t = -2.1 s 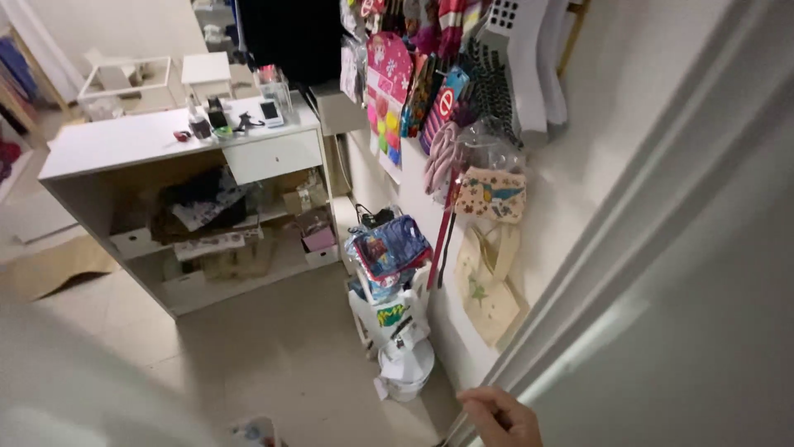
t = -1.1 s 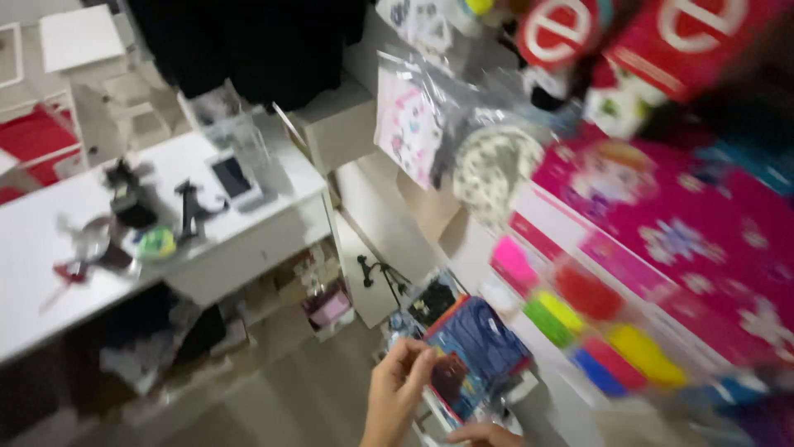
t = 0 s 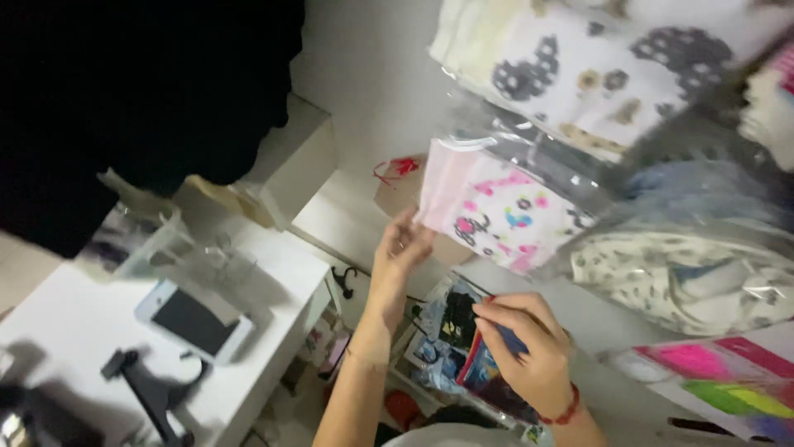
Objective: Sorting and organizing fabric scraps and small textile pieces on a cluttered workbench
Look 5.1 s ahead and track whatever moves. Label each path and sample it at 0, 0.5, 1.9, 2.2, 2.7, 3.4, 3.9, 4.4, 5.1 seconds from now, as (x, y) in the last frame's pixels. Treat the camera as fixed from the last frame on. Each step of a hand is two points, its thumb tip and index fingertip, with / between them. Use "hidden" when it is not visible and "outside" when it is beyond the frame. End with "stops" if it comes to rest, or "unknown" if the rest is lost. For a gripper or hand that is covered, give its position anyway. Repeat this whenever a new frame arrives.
pink and white printed clothing packet: (499, 209) (484, 222) (548, 268) (562, 275) (564, 286) (596, 305) (547, 286) (486, 207) (368, 143)
light blue clothing packet: hidden (405, 151) (405, 151) (428, 189) (477, 218) (553, 268) (516, 252) hidden hidden
white clothing packet: hidden hidden (441, 148) (441, 148) (441, 148) (460, 175) (447, 169) (350, 91) (350, 91)
cream bear-print clothing packet: (583, 68) (583, 68) (583, 68) (583, 68) (583, 68) (583, 68) (583, 68) (583, 68) (633, 76)
left hand: (431, 240)/(418, 212) (409, 280)/(422, 258) (415, 238)/(410, 219) (431, 227)/(427, 209) (434, 263)/(444, 246) (436, 247)/(453, 202) (425, 245)/(449, 206) (383, 133)/(386, 98) (423, 110)/(414, 70)
right hand: (484, 322)/(478, 311) (420, 288)/(462, 231) (497, 285)/(537, 275) (512, 293)/(551, 288) (515, 286)/(526, 278) (571, 321)/(539, 288) (507, 282)/(548, 268) (440, 257)/(470, 223) (520, 101)/(547, 88)

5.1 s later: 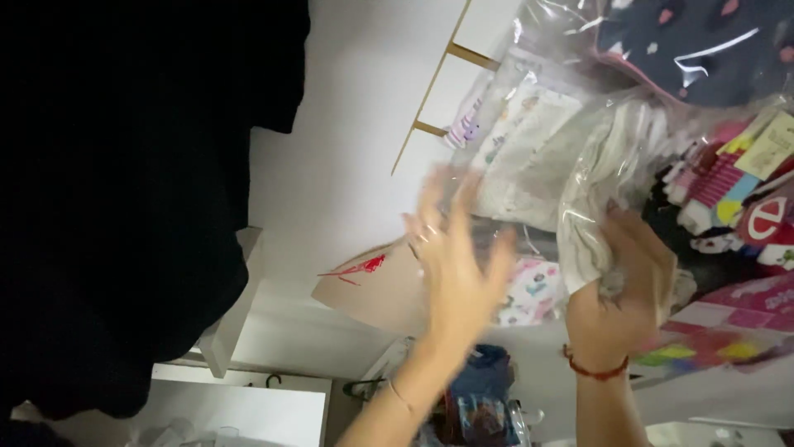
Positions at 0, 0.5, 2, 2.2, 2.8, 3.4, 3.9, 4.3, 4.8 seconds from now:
cream bear-print clothing packet: (605, 186) (669, 194) (701, 203) (644, 190) (684, 206) (687, 210) (681, 211) (677, 210) (687, 201)
white small-patterned clothing packet: (527, 149) (607, 178) (615, 182) (602, 176) (644, 176) (650, 178) (641, 181) (637, 182) (612, 184)
lilac-striped and grey clothing packet: hidden (517, 121) (529, 136) (562, 158) (599, 168) (603, 165) (597, 167) (595, 168) (553, 145)
left hand: (512, 244)/(489, 213) (505, 248)/(510, 195) (472, 190)/(468, 181) (539, 244)/(532, 231) (596, 278)/(582, 265) (592, 281)/(584, 268) (590, 278)/(582, 267) (592, 278)/(582, 266) (517, 234)/(504, 229)
right hand: (594, 230)/(615, 221) (610, 232)/(651, 217) (616, 238)/(696, 243) (579, 236)/(619, 200) (593, 225)/(606, 204) (560, 239)/(570, 228) (584, 229)/(608, 216) (594, 229)/(631, 215) (595, 235)/(656, 212)

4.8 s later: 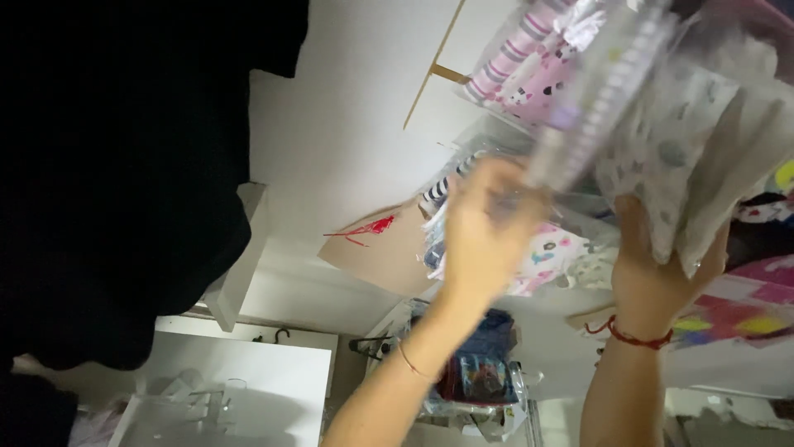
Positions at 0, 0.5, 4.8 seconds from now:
lilac-striped and grey clothing packet: (595, 93) (559, 80) hidden
left hand: (543, 198)/(528, 192) (476, 146)/(466, 153) outside
right hand: (628, 202)/(705, 176) (619, 201)/(696, 179) outside

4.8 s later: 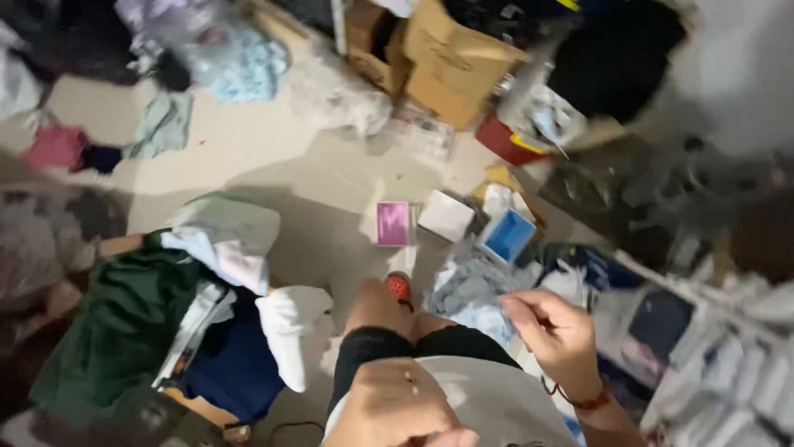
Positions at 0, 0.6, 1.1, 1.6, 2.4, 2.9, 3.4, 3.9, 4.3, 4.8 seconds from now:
left hand: (446, 392)/(419, 413) outside outside outside outside outside outside outside outside outside
right hand: (510, 309)/(504, 312) outside outside outside outside outside outside outside outside outside

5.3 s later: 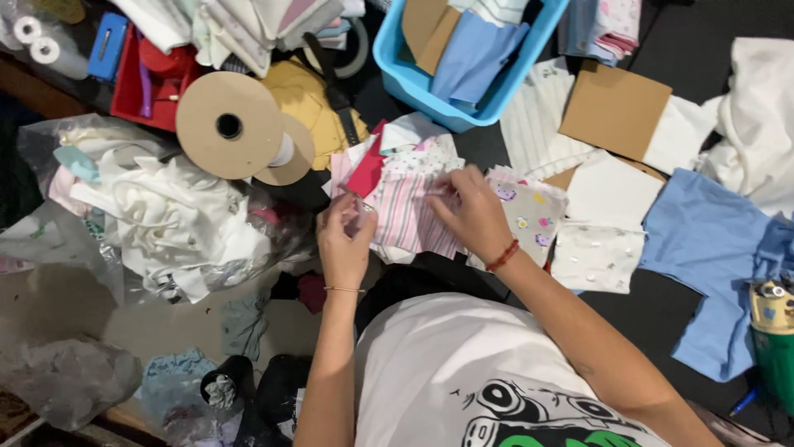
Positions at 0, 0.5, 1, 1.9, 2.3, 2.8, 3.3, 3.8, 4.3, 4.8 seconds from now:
bunch of striped, red and white fabric squares: (403, 192) (453, 167) (451, 171) (448, 177) (449, 171) (439, 176) (436, 172) (430, 171) stops
left hand: (371, 217)/(349, 197) (453, 246)/(449, 228) (389, 210)/(382, 207) (381, 187)/(379, 167) (264, 222)/(262, 218) (257, 238)/(255, 232) (338, 213)/(323, 202) (341, 209)/(327, 206) (346, 215)/(338, 214) (362, 199)/(342, 191)
right hand: (422, 204)/(433, 185) (432, 198)/(451, 186) (434, 195)/(449, 194) (437, 203)/(449, 183) (439, 204)/(452, 194) (437, 207)/(451, 197) (436, 206)/(448, 190) (430, 203)/(444, 183) (433, 202)/(446, 183) (431, 201)/(448, 189)

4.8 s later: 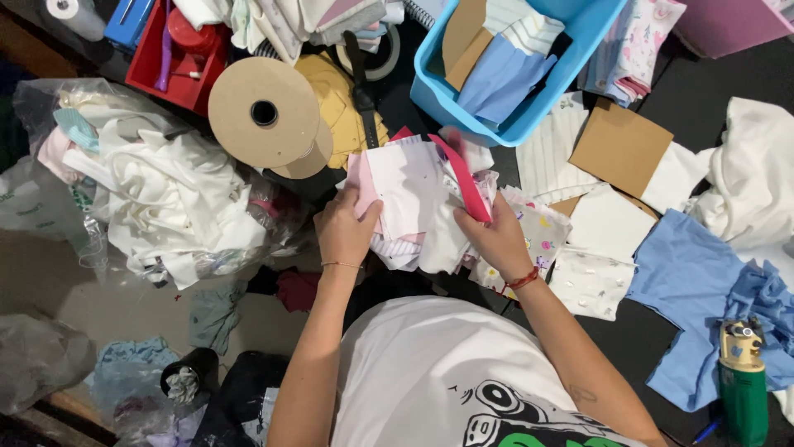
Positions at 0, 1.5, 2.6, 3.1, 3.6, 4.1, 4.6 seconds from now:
bunch of striped, red and white fabric squares: (463, 184) (460, 164) stops
pink dinosaur-print fabric square: (368, 192) (420, 200) (423, 222) (437, 222) (470, 213) (442, 219) (436, 212)
left hand: (381, 205)/(361, 194) (446, 221)/(433, 221) (388, 228)/(392, 225) (391, 191)/(408, 197) (434, 272)/(425, 272) (417, 195)/(406, 179) (405, 199)/(383, 179)
right hand: (454, 215)/(469, 204) (463, 211)/(454, 208) (459, 223)/(456, 220) (455, 241)/(461, 142) (502, 278)/(506, 259) (471, 196)/(468, 183) (471, 191)/(478, 167)

